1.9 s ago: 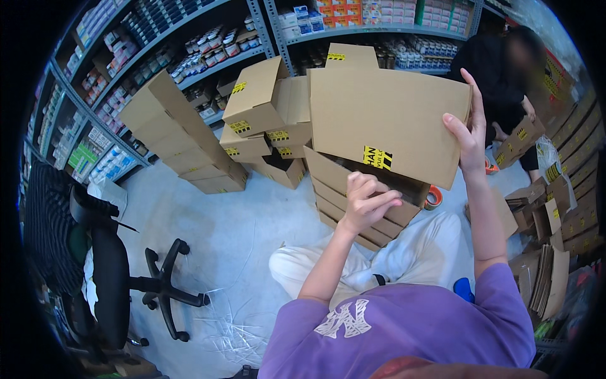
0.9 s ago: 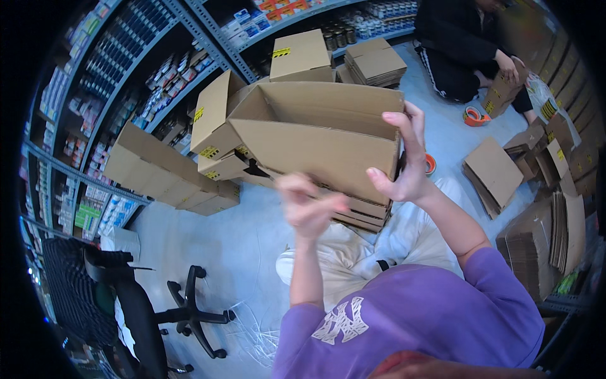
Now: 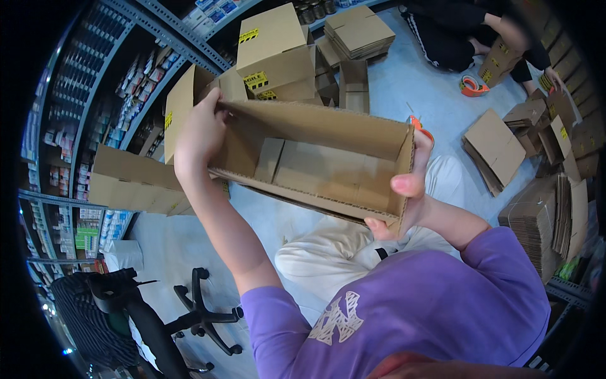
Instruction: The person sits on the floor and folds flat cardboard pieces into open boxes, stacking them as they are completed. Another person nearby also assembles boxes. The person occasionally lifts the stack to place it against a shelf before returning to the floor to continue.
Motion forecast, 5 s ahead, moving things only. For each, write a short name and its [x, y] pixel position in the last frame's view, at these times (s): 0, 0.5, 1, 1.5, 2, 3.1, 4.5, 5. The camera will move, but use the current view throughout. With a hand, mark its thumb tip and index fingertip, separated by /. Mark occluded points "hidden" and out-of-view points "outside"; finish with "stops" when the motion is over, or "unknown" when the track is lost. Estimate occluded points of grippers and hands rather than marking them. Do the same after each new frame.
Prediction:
open cardboard box with yellow tape: [311, 163] [293, 160] [293, 160] [293, 160] [308, 141] [326, 195] [335, 209] [331, 213]
open cardboard box with yellow tape: [354, 87] [354, 87] [354, 87] [369, 90] outside [229, 112] [239, 112] [267, 128]
left hand: [221, 110]/[220, 104] [224, 171]/[195, 109] [300, 310]/[214, 271] [345, 188]/[313, 134] [347, 175]/[334, 146] [352, 203]/[337, 195] [346, 202]/[330, 197] [353, 205]/[342, 191]
right hand: [365, 219]/[384, 181] [445, 187]/[454, 111] [361, 123]/[357, 110] [369, 124]/[397, 102] outside [362, 65]/outside [361, 72]/outside [434, 142]/outside

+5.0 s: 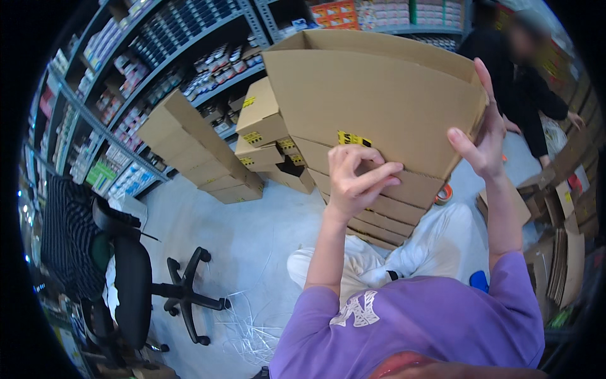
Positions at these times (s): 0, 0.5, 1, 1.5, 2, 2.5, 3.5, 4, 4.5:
open cardboard box with yellow tape: [383, 182] [368, 165] [370, 167] [369, 181] [378, 174] [350, 193] [314, 146] [304, 187] [293, 204]
stack of nested cardboard boxes: [377, 218] [377, 218] [358, 213] [366, 221] [382, 219] [355, 218] [336, 183] [324, 235] [315, 249]
open cardboard box with yellow tape: [374, 104] [372, 102] [378, 95] [372, 111] [379, 107] [274, 155] [296, 100] [283, 126] [258, 145]
open cardboard box with yellow tape: [364, 71] [364, 71] [364, 71] [364, 71] [364, 71] [364, 71] [378, 77] [391, 197] [387, 194]
left hand: [396, 187]/[395, 167] [239, 110]/[242, 61] [271, 99]/[264, 63] [253, 132]/[242, 95] [254, 126]/[245, 86] [185, 149]/[180, 121] [307, 174]/[266, 118] [319, 132]/[302, 107] [311, 151]/[282, 113]
right hand: [453, 130]/[470, 60] [446, 157]/[462, 88] [422, 164]/[442, 89] [416, 180]/[432, 104] [407, 181]/[439, 102] [345, 237]/[365, 176] [409, 93]/[406, 96] [405, 215]/[414, 207] [386, 207]/[414, 186]

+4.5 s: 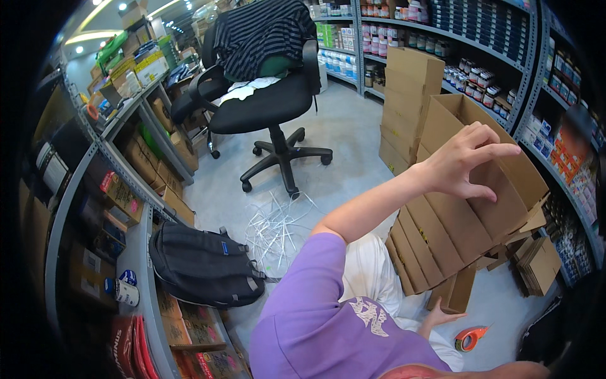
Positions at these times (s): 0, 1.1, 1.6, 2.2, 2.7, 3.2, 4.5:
open cardboard box with yellow tape: [459, 208] [459, 207] [465, 212] [467, 212] [451, 203] [458, 190] [447, 208]
stack of nested cardboard boxes: [434, 242] [435, 227] [444, 230] [447, 231] [433, 224] [442, 211] [431, 228]
open cardboard box with yellow tape: [485, 161] [480, 167] [485, 188] [488, 187] [473, 177] [474, 166] [462, 181]
open cardboard box with yellow tape: [454, 292] [524, 106] [501, 108] [497, 113] [499, 118] [501, 116] [488, 132]
left hand: [495, 201]/[510, 166] [499, 192]/[503, 170] [481, 191]/[485, 163] [486, 185]/[489, 156] [494, 187]/[494, 156] [444, 110]/[428, 61] [394, 78]/[410, 66]

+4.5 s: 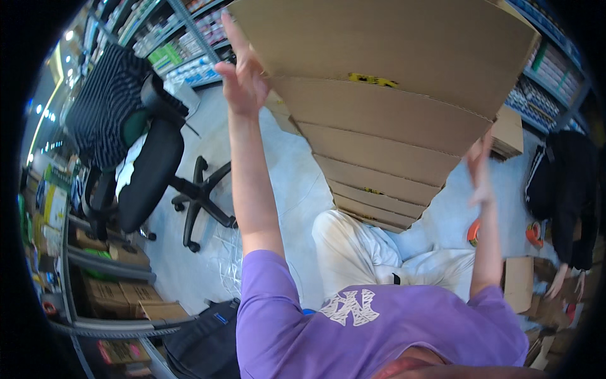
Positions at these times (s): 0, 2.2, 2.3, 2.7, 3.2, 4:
open cardboard box with yellow tape: [383, 154] hidden hidden hidden outside outside
stack of nested cardboard boxes: [379, 185] hidden outside outside outside outside
stack of nested cardboard boxes: [282, 112] [282, 112] [282, 112] [282, 112] [254, 41] [235, 37]
left hand: [229, 64]/[249, 32] [294, 279]/[282, 273] [290, 266]/[278, 259] [250, 33]/[242, 22] [288, 27]/[285, 22] [284, 34]/[280, 26]

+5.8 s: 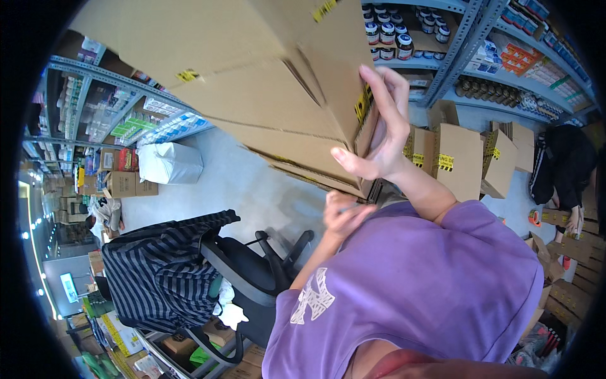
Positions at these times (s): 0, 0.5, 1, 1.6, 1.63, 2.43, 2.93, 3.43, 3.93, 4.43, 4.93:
stack of nested cardboard boxes: [270, 81] [261, 91] [267, 107] [249, 117] [259, 107] [226, 10] [225, 18] [220, 26] stops
stack of nested cardboard boxes: [312, 177] [341, 182] [367, 187] [359, 194] [355, 190] [308, 107] [304, 107] [309, 112] stops
left hand: [369, 211]/[357, 215] [235, 165]/[224, 134] [243, 175]/[229, 149] [253, 176]/[238, 151] [255, 168]/[241, 142] [237, 61]/[211, 59] [240, 72]/[209, 67] [233, 92]/[204, 89] [215, 108]/[191, 111] [345, 179]/[340, 173] [393, 217]/[391, 220]
right hand: [336, 150]/[357, 70] [351, 166]/[366, 74] [351, 179]/[370, 102] [344, 189]/[361, 125] [346, 180]/[365, 115] [304, 52]/[324, 6] [286, 63]/[303, 11] [281, 71]/[301, 15] [309, 67]/[336, 15] [424, 236]/[417, 232] [508, 166]/[507, 164]

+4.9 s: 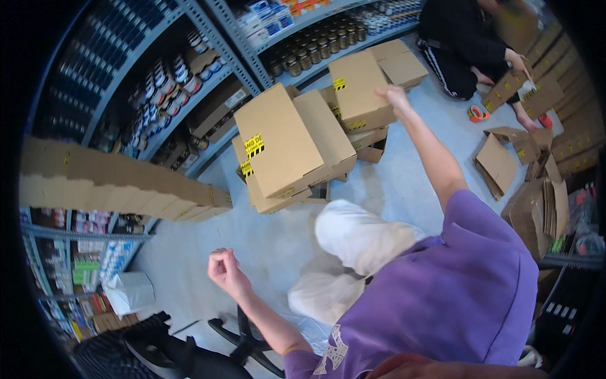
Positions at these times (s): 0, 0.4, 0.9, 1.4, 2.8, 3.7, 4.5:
open cardboard box with yellow tape: [362, 91] [342, 135] [390, 203] [374, 213] [383, 224] [388, 228] [401, 231]
open cardboard box with yellow tape: [367, 137] [367, 137] [367, 137] [343, 115] [388, 204] [381, 208] [391, 209]
left hand: [228, 256]/[230, 260] [369, 344]/[383, 340] [364, 200]/[338, 195] [344, 216]/[333, 208] [343, 224]/[341, 218] [333, 219]/[309, 213] [353, 219]/[352, 213]
right hand: [372, 87]/[372, 86] [413, 128]/[403, 114] [418, 214]/[415, 211] [354, 115]/[356, 112] [416, 204]/[423, 171] [406, 227]/[424, 187] [430, 226]/[439, 208]

